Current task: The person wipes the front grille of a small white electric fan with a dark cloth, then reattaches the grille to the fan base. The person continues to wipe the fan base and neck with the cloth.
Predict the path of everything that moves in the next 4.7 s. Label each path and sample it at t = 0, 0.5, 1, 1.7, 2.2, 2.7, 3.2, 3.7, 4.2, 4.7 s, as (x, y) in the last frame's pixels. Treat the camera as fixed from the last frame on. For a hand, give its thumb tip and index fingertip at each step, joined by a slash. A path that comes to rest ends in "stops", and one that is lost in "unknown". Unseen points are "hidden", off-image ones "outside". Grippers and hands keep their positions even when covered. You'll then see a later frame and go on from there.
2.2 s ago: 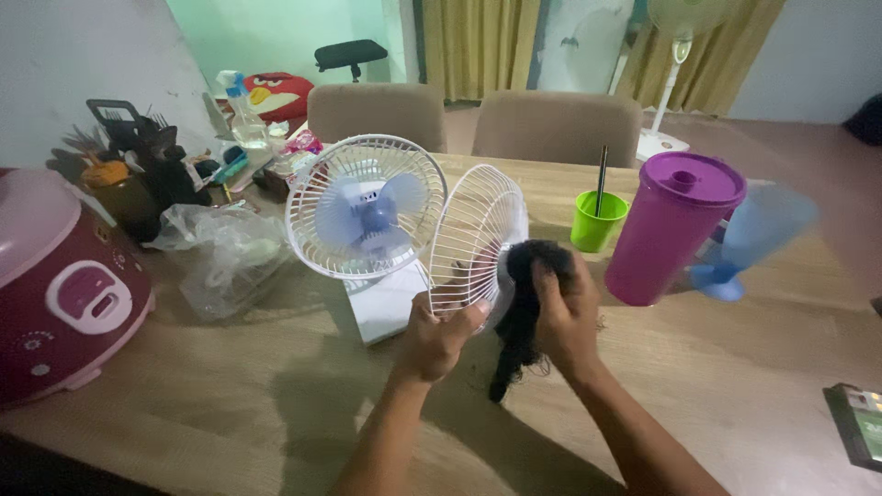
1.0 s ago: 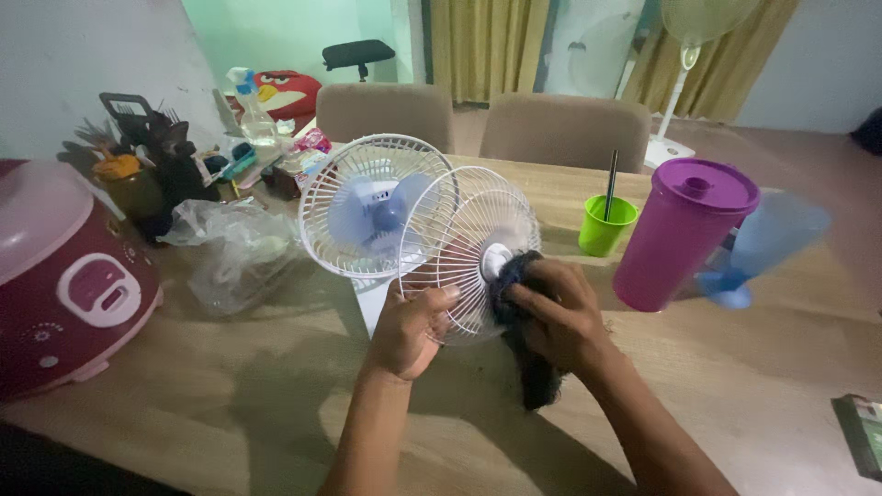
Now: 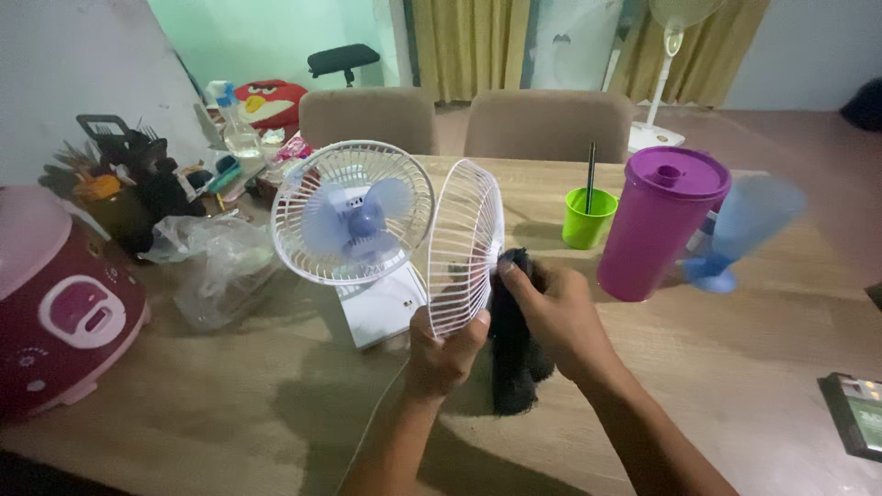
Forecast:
white wire front fan grille: (464, 248) (477, 249) (473, 247) (464, 251) (460, 245) (478, 261) (505, 294) (459, 253) (495, 269) (488, 314)
dark cloth: (514, 331) (518, 330) (524, 340) (512, 318) (503, 301) (522, 332) (559, 338) (517, 313) (554, 341) (571, 347)
left hand: (477, 316)/(483, 309) (497, 322)/(495, 316) (487, 315)/(490, 316) (452, 303)/(457, 286) (443, 298)/(455, 275) (471, 315)/(475, 304) (489, 342)/(500, 323) (435, 296)/(449, 282) (466, 329)/(481, 287) (425, 292)/(449, 294)
right hand: (505, 267)/(499, 284) (534, 245)/(517, 264) (519, 268)/(506, 271) (506, 274)/(512, 244) (514, 279)/(512, 244) (503, 268)/(502, 219) (574, 233)/(575, 206) (488, 280)/(500, 232) (586, 218)/(561, 223) (548, 239)/(537, 265)

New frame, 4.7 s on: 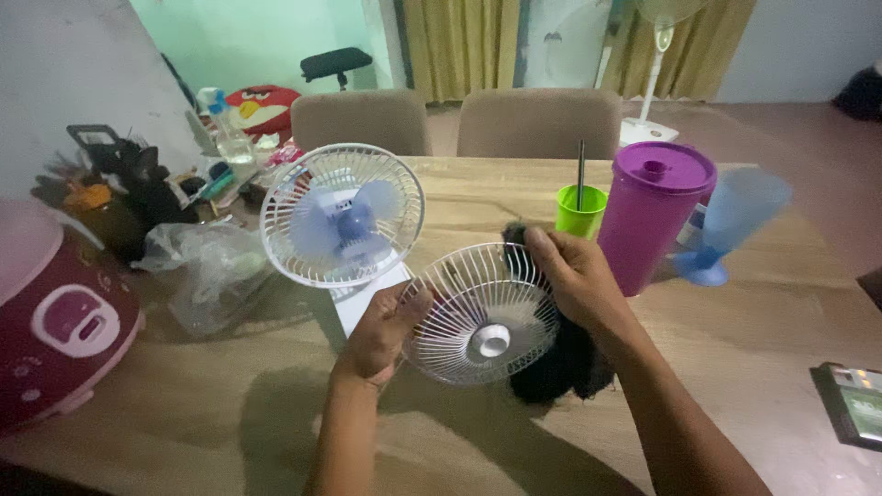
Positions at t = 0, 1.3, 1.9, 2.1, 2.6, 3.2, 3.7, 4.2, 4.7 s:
white wire front fan grille: (480, 313) (474, 259) (466, 232) (455, 233) (439, 231) (458, 243) (465, 281) (477, 281) (502, 284)
dark cloth: (562, 344) (517, 331) (506, 278) (495, 299) (455, 326) (510, 316) (556, 316) (515, 346) (559, 324)
left hand: (416, 293)/(440, 294) (424, 283)/(432, 241) (464, 294)/(495, 283) (443, 293)/(474, 272) (352, 262)/(398, 235) (362, 272)/(401, 247) (385, 255)/(401, 258) (432, 272)/(430, 321) (435, 275)/(441, 277)
right hand: (538, 237)/(528, 264) (537, 237)/(536, 220) (492, 289)/(508, 257) (462, 312)/(471, 281) (458, 338)/(451, 318) (500, 255)/(543, 210) (551, 241)/(550, 211) (517, 260)/(516, 218) (579, 227)/(573, 240)

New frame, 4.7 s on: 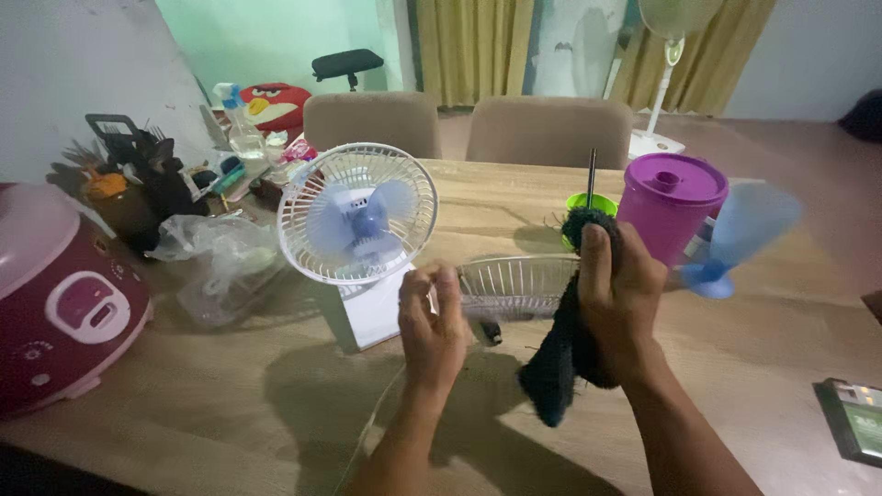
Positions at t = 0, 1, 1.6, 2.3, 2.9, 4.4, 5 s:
white wire front fan grille: (513, 287) (519, 260) (448, 259) (435, 254) (438, 258) (401, 295) (399, 297)
dark cloth: (568, 328) (531, 390) (477, 363) (464, 378) (462, 371) (430, 389) (430, 389)
left hand: (447, 275)/(450, 278) (459, 279)/(461, 245) (380, 261)/(382, 225) (370, 261)/(374, 226) (364, 257)/(368, 223) (303, 265)/(324, 220) (275, 276)/(317, 245)
right hand: (591, 233)/(584, 245) (476, 286)/(478, 262) (497, 276)/(489, 300) (470, 325)/(458, 308) (509, 288)/(495, 265) (461, 331)/(464, 259) (450, 338)/(458, 263)

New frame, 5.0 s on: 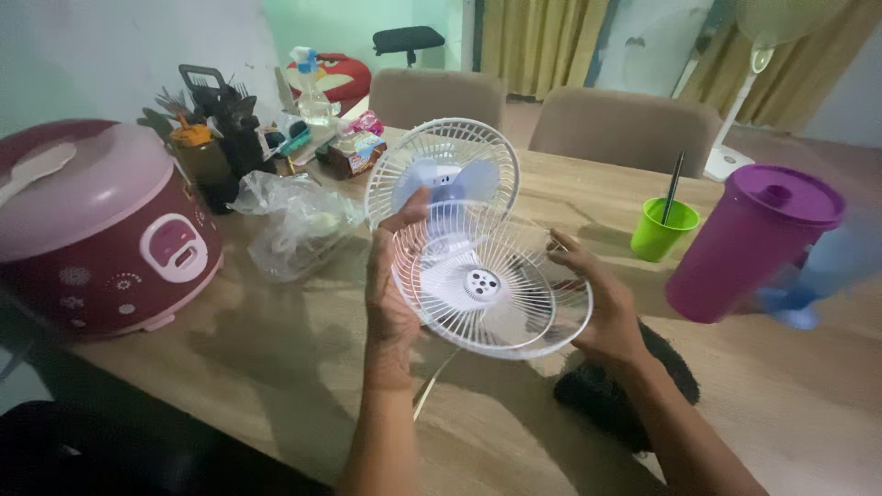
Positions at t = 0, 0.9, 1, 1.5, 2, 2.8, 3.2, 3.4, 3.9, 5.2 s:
white wire front fan grille: (491, 281) (472, 204) (471, 205) (453, 195) (446, 191) stops
left hand: (381, 242)/(419, 217) (391, 234)/(390, 202) (388, 231)/(386, 206) (378, 229)/(367, 209) (377, 232)/(362, 208) (381, 235)/(361, 216) (378, 235)/(362, 213) (357, 236)/(348, 220) (422, 266)/(399, 253) (404, 232)/(353, 202)
right hand: (531, 329)/(551, 255) (539, 236)/(543, 228) (523, 238)/(539, 224) (480, 235)/(524, 204) stops

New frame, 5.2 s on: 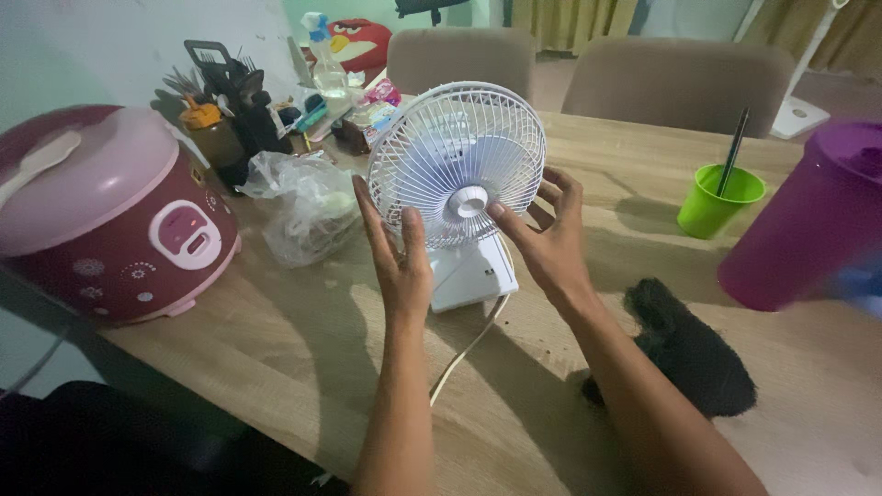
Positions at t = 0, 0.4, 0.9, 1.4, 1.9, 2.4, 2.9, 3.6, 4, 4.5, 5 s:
left hand: (410, 215)/(355, 182) (412, 212)/(358, 180) (408, 219)/(368, 183) (394, 218)/(368, 179) (402, 215)/(370, 178) (367, 213)/(364, 185) (366, 222)/(376, 188) stops
right hand: (491, 213)/(548, 173) (532, 185)/(538, 172) (536, 193)/(539, 175) (535, 186)/(538, 173) (532, 189)/(537, 179) (528, 185)/(541, 160) (519, 185)/(533, 160) (526, 182)/(534, 162) (526, 183)/(530, 161) (526, 182)/(531, 164) (526, 181)/(532, 169)

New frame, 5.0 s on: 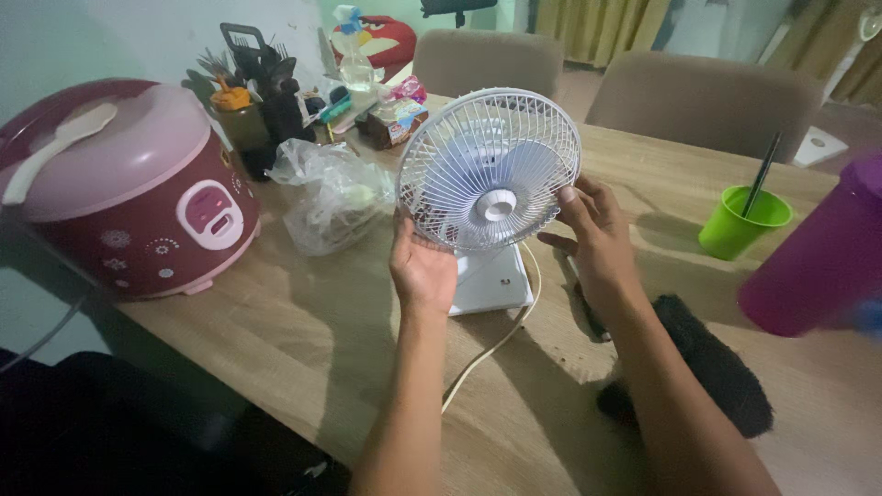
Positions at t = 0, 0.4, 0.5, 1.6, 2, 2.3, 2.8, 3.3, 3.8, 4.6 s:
left hand: (403, 216)/(413, 185) (402, 219)/(416, 188) (402, 217)/(413, 186) (416, 202)/(393, 173) (415, 201)/(391, 174) (410, 201)/(389, 177) (399, 200)/(393, 182) (401, 199)/(392, 181) (404, 198)/(392, 184) (424, 135)/(440, 140)
right hand: (566, 189)/(567, 177) (565, 188)/(568, 179) (566, 190)/(571, 180) (576, 197)/(562, 174) (574, 195)/(560, 173) (590, 169)/(572, 144) (557, 138)/(553, 138) (532, 132)/(556, 133) (535, 126)/(549, 128) (535, 125)/(552, 117)

